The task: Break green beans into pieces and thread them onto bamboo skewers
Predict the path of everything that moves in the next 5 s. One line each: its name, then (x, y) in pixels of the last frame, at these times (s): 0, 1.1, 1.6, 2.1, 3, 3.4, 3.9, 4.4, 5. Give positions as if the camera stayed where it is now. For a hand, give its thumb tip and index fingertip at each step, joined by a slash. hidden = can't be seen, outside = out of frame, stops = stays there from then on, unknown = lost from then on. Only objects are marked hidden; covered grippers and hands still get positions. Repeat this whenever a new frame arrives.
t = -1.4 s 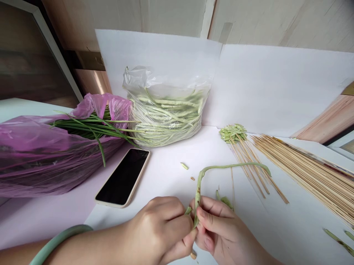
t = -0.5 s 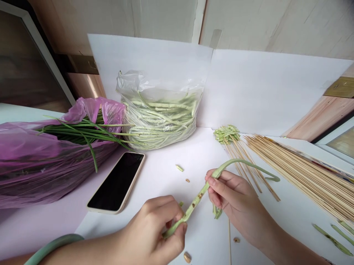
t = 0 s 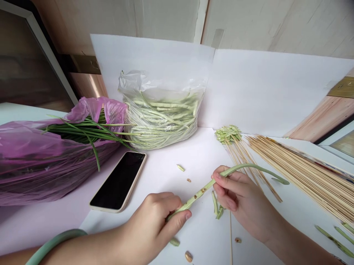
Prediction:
long green bean: (222, 174) (233, 180) (241, 201) (245, 201) (248, 188) (248, 192) (251, 196) (249, 198) (252, 195)
short green bean piece: hidden hidden hidden hidden (177, 213) (176, 211) (178, 204) (178, 210) (180, 209)
left hand: (188, 211)/(171, 228) (200, 237)/(200, 259) outside (192, 262)/outside (191, 214)/(178, 224) (193, 214)/(178, 220) (190, 208)/(185, 217) (174, 209)/(182, 203) (182, 219)/(185, 198)
right hand: (210, 171)/(224, 190) (193, 224)/(204, 235) (198, 262)/outside outside (209, 225)/(211, 228) (203, 228)/(200, 219) (204, 227)/(192, 210) (205, 222)/(193, 214) (204, 207)/(200, 210)

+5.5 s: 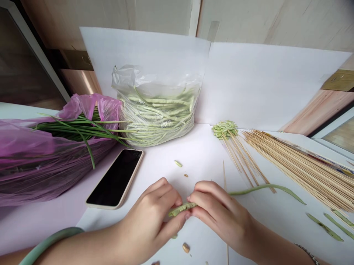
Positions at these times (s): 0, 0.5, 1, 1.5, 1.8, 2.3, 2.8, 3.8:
long green bean: (243, 193) (246, 193) (243, 193) (243, 194) (243, 194) (244, 195) (249, 195) (268, 215)
left hand: (186, 211)/(180, 216) (184, 199)/(174, 208) (184, 209)/(169, 218) (185, 207)/(169, 216) (185, 207)/(169, 216) (184, 204)/(168, 215) (185, 198)/(167, 209) (205, 204)/(199, 196)
right hand: (199, 204)/(190, 204) (196, 196)/(198, 206) (194, 196)/(193, 205) (193, 197)/(193, 206) (192, 197)/(192, 205) (192, 197)/(193, 205) (194, 191)/(196, 200) (200, 196)/(201, 208)

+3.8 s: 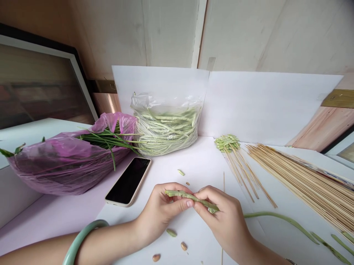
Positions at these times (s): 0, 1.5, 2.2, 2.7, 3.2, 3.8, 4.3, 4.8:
long green bean: (249, 215) (248, 215) (256, 209) (263, 216) (262, 213) (262, 217) (261, 216) (260, 214)
brown-spotted green bean piece: hidden hidden (182, 192) (183, 191) (187, 193) (194, 206) (194, 209) (194, 210)
left hand: (198, 202)/(194, 197) (202, 231)/(195, 233) (191, 205)/(198, 212) (191, 201)/(198, 208) (194, 208)/(193, 218) (195, 222)/(191, 227) (191, 218)/(190, 223) (193, 219)/(190, 220)
right hand: (196, 199)/(197, 209) (193, 237)/(200, 253) (201, 188)/(203, 204) (200, 210)/(202, 213) (198, 199)/(203, 203) (196, 209)/(199, 206) (197, 209)/(197, 205) (198, 210)/(197, 211)

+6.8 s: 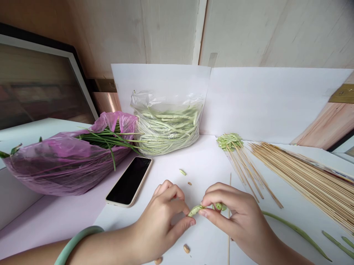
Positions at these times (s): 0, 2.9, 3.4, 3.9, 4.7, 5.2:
long green bean: (268, 213) (256, 202) (239, 194) (260, 222) hidden hidden
left hand: (193, 218)/(191, 220) (182, 217)/(190, 221) (167, 200)/(172, 187) (192, 216)/(192, 205) unknown
right hand: (204, 206)/(203, 214) (291, 209)/(295, 219) (221, 186)/(219, 195) (213, 207)/(204, 219) unknown

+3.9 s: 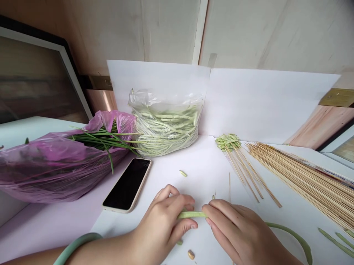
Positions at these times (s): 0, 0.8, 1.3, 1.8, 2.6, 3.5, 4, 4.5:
long green bean: (268, 225) hidden hidden hidden (257, 226) (267, 243) hidden hidden
thick green bean piece: hidden hidden hidden (189, 210) (193, 222) stops

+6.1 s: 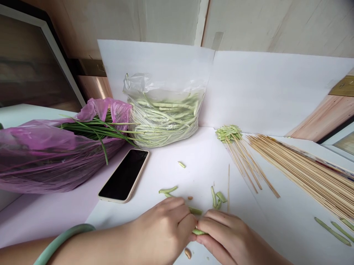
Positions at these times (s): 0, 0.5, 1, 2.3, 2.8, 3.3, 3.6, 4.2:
long green bean: (200, 233) (209, 232) (219, 231) (204, 228) (211, 228) (218, 228) (223, 228) (206, 240)

